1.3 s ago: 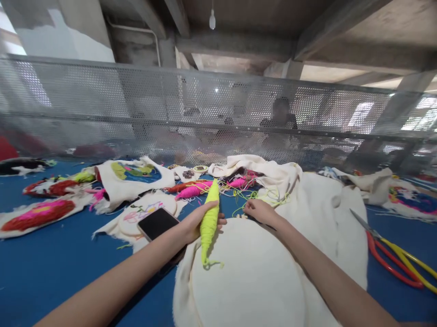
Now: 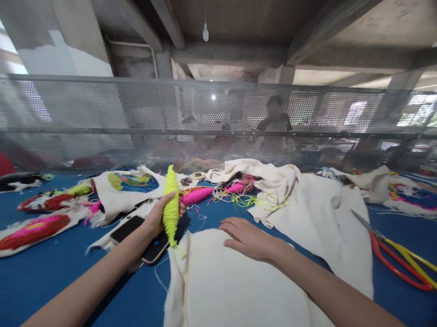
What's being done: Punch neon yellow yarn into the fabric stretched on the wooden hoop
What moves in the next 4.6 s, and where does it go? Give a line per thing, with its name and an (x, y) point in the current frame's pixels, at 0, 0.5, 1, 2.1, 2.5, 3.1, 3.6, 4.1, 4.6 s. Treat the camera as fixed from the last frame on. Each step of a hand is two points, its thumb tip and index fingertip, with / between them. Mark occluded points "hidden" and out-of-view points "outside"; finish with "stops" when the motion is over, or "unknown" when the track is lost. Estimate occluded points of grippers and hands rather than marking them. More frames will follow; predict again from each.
neon yellow yarn spool: (171, 206) (176, 218) (187, 248) (176, 199) (169, 198) (158, 189) (152, 206) (137, 180) (184, 202)
wooden hoop with white fabric: (242, 283) (240, 295) stops
left hand: (178, 196)/(183, 200) (186, 205)/(191, 215) (191, 254)/(194, 260) (176, 206)/(174, 200) (167, 204)/(166, 198) (162, 196)/(155, 194) (151, 213)/(157, 205) (144, 186)/(133, 190) (192, 208)/(194, 212)
right hand: (224, 244)/(218, 231) (222, 237)/(218, 216) (228, 254)/(218, 235) (276, 188)/(270, 188) (291, 182)/(288, 180) (303, 184)/(308, 181) (326, 191)/(322, 182) (315, 180)/(316, 178) (218, 239)/(207, 211)

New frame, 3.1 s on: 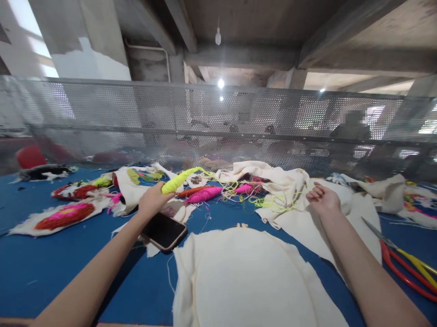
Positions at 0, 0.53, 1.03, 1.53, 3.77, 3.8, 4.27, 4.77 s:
neon yellow yarn spool: (173, 184) (168, 200) (155, 175) (201, 197) (144, 186) (144, 186) (133, 186) hidden
loose neon yellow yarn: (280, 201) (279, 201) (278, 203) (272, 202) (280, 205) (280, 205) (286, 206) (276, 211)
left hand: (176, 192)/(170, 189) (167, 206)/(172, 199) (162, 181)/(152, 184) (209, 202)/(209, 206) (142, 179)/(149, 177) (142, 179)/(149, 177) (136, 180)/(143, 178) unknown
right hand: (313, 188)/(317, 185) (336, 196)/(332, 186) (325, 184)/(326, 182) (231, 232)/(220, 206) (312, 183)/(315, 187) (320, 184)/(322, 187) (365, 189)/(361, 186) (232, 237)/(219, 213)

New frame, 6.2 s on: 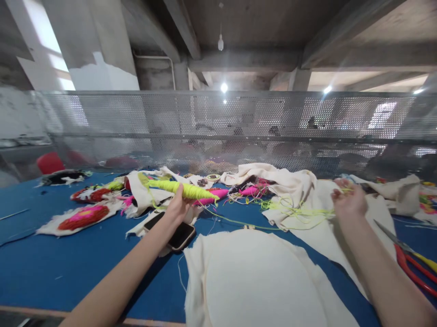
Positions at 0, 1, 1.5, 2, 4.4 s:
neon yellow yarn spool: (183, 190) (190, 191) (181, 189) (204, 194) (176, 187)
loose neon yellow yarn: (290, 210) (288, 205) (299, 212) (275, 213) hidden
left hand: (183, 184)/(189, 182) (189, 185)/(197, 184) (181, 184)/(188, 181) (199, 187)/(211, 186) (173, 182)/(179, 180)
right hand: (346, 186)/(342, 181) (327, 178)/(327, 185) (384, 185)/(375, 192) (231, 230)/(225, 234) unknown

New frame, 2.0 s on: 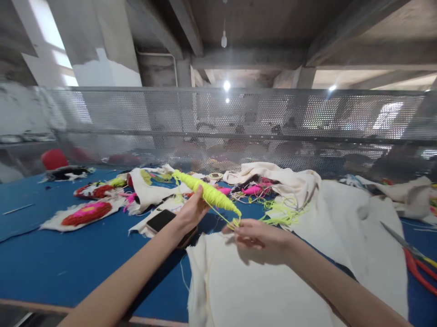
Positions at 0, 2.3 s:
neon yellow yarn spool: (208, 193) (179, 185)
left hand: (202, 185)/(215, 185) (176, 180)/(182, 178)

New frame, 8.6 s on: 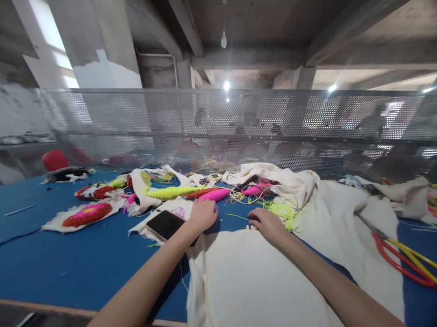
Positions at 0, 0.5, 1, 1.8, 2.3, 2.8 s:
large loose white cloth: (335, 216) (335, 216) (335, 216) (335, 216) (326, 204) (315, 204)
loose neon yellow yarn: (282, 214) (283, 214) (282, 212) (289, 201) (284, 203) (280, 206)
left hand: (218, 209)/(215, 208) (232, 227)/(231, 221) (233, 221)/(234, 211) (241, 223)/(243, 226) unknown
right hand: (251, 219)/(249, 219) (253, 218)/(253, 222) (245, 218)/(247, 221) (241, 221)/(241, 218) (298, 163)/(315, 161) (311, 170)/(314, 173)

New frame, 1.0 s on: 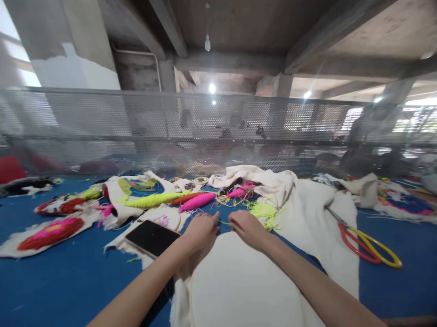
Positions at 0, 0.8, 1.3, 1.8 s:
large loose white cloth: (311, 211) (311, 211) (302, 203) (294, 203)
loose neon yellow yarn: (263, 214) (269, 203) (265, 206) (262, 208)
left hand: (218, 226)/(220, 216) (226, 228)/(228, 231) unknown
right hand: (229, 223)/(231, 225) (225, 225)/(226, 222) (278, 166)/(292, 164) (289, 172)/(292, 174)

